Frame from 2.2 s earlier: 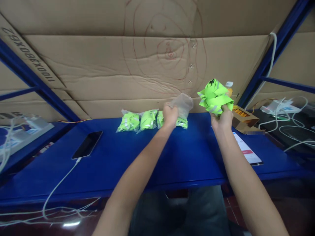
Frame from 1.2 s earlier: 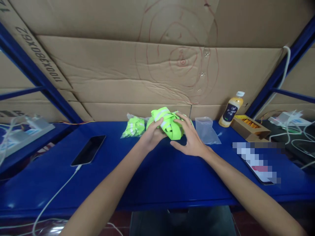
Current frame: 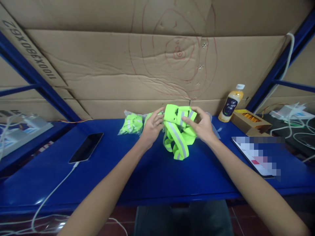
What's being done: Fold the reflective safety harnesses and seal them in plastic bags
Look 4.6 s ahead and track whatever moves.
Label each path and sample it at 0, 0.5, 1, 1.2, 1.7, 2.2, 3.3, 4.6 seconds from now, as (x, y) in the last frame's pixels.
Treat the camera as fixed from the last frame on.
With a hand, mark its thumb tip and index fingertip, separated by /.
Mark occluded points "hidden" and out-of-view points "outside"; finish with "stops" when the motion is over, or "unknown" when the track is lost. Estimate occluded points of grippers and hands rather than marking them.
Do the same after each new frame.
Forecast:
neon green reflective harness: (178, 130) (175, 130) (174, 135) (174, 134) (172, 136) (171, 135) (175, 134) (180, 132)
left hand: (169, 123)/(165, 110) (168, 122)/(169, 115) (168, 116)/(169, 121) (168, 117)/(169, 120) (165, 119)/(162, 121) (165, 120)/(163, 119) (161, 115)/(160, 118) (169, 122)/(177, 107)
right hand: (180, 119)/(186, 111) (182, 116)/(181, 108) (182, 115)/(183, 123) (184, 113)/(184, 120) (174, 130)/(183, 120) (179, 128)/(175, 115) (186, 116)/(187, 116) (189, 108)/(190, 110)

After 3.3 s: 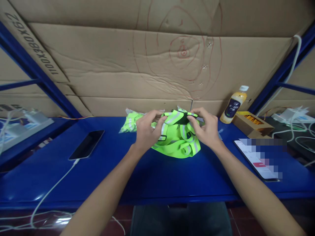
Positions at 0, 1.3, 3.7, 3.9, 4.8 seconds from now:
neon green reflective harness: (177, 134) (183, 133) (167, 146) (173, 143) (174, 147)
left hand: (164, 114)/(163, 118) (172, 122)/(181, 107) (139, 78)/(140, 85) (170, 113)/(168, 113) (181, 130)/(180, 130)
right hand: (190, 116)/(190, 116) (192, 108)/(194, 111) (223, 88)/(219, 87) (198, 111)/(192, 107) (188, 121)/(183, 120)

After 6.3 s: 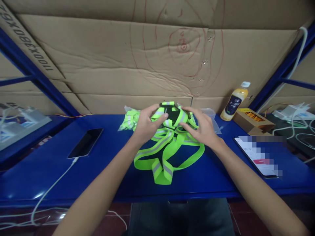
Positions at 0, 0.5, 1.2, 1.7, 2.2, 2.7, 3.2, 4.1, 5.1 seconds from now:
neon green reflective harness: (170, 138) (173, 141) (176, 140) (173, 138) (173, 143) (175, 135) (175, 136) (173, 128) (171, 129)
left hand: (171, 115)/(170, 111) (173, 112)/(179, 116) (175, 122)/(178, 113) (174, 118)/(171, 114) (175, 125)/(179, 124) (176, 119)/(170, 115) (179, 127)/(178, 115) (181, 126)/(172, 111) (178, 123)/(171, 122)
right hand: (180, 126)/(179, 109) (191, 119)/(181, 115) (193, 120)/(181, 113) (183, 125)/(177, 107) (182, 131)/(179, 124) (186, 122)/(176, 116) (185, 127)/(182, 116) (179, 127)/(177, 107) (185, 129)/(174, 117)

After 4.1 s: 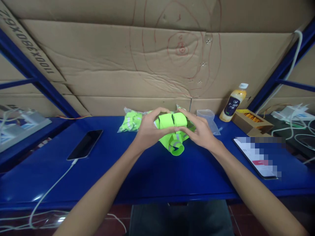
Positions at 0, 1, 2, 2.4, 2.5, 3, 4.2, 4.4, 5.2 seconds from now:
neon green reflective harness: (172, 129) (170, 131) (173, 130) (172, 125) (175, 126) (181, 128) (180, 126) (180, 125) (177, 129)
left hand: (180, 128)/(172, 113) (177, 125)/(170, 123) (177, 128)/(176, 125) (175, 130)/(173, 115) (176, 131)/(177, 117) (184, 135)/(182, 120) (183, 126)/(175, 116) (180, 122)/(176, 123) (185, 128)/(179, 123)
right hand: (178, 129)/(176, 108) (184, 131)/(173, 119) (186, 128)/(175, 121) (177, 129)/(179, 110) (177, 126)/(177, 114) (180, 126)/(180, 120) (181, 118)/(177, 121) (180, 119)/(185, 109) (189, 114)/(177, 123)

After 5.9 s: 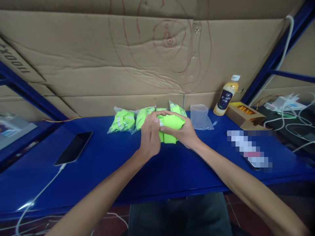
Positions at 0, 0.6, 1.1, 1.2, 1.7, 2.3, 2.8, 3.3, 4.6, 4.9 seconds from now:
neon green reflective harness: (170, 127) (218, 94) (227, 92) (231, 90) (200, 105) (182, 117) (175, 125) (172, 127) (169, 125) (165, 124)
clear plastic zip bag: (201, 117) (201, 117) (210, 116) (210, 113) (171, 117) (160, 126) (153, 129) (153, 132) (158, 133) (155, 130)
left hand: (157, 117)/(167, 117) (192, 94)/(185, 105) (211, 120)/(197, 105) (209, 117)/(201, 100) (171, 126)/(169, 96) (172, 130)/(161, 114) (177, 138)/(168, 121) (178, 137)/(167, 127) (180, 137)/(168, 121) (177, 135)/(165, 120)
right hand: (157, 131)/(162, 114) (221, 85)/(223, 86) (229, 85)/(232, 84) (238, 81)/(239, 82) (198, 96)/(200, 93) (173, 118)/(178, 110) (167, 128)/(170, 119) (166, 132)/(169, 121) (169, 127)/(166, 117) (167, 125)/(167, 115)

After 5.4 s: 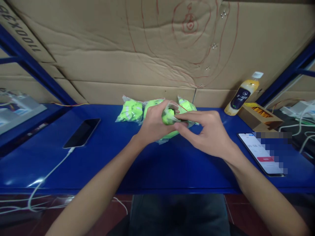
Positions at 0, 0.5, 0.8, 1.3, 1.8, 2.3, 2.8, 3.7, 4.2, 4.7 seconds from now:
neon green reflective harness: (169, 123) (170, 123) (172, 127) (177, 125) (179, 122) (179, 124) (181, 126) (180, 127) (177, 125) (174, 124)
clear plastic zip bag: (167, 123) (171, 122) (172, 123) (177, 122) (180, 119) (179, 121) (181, 124) (180, 124) (177, 122) (175, 121)
left hand: (188, 124)/(178, 112) (186, 124)/(174, 117) (175, 108)/(170, 107) (170, 99)/(166, 101) (169, 100)/(163, 108) (182, 108)/(177, 107) (183, 114)/(184, 114) (184, 114)/(184, 113) (181, 111)/(179, 110) (177, 108)/(174, 108)
right hand: (174, 127)/(173, 125) (169, 135)/(172, 131) (178, 116)/(185, 102) (191, 104)/(190, 105) (195, 101)/(195, 104) (182, 113)/(186, 110) (184, 113)/(185, 115) (184, 112)/(188, 117) (187, 112)/(188, 112) (191, 115)/(193, 111)

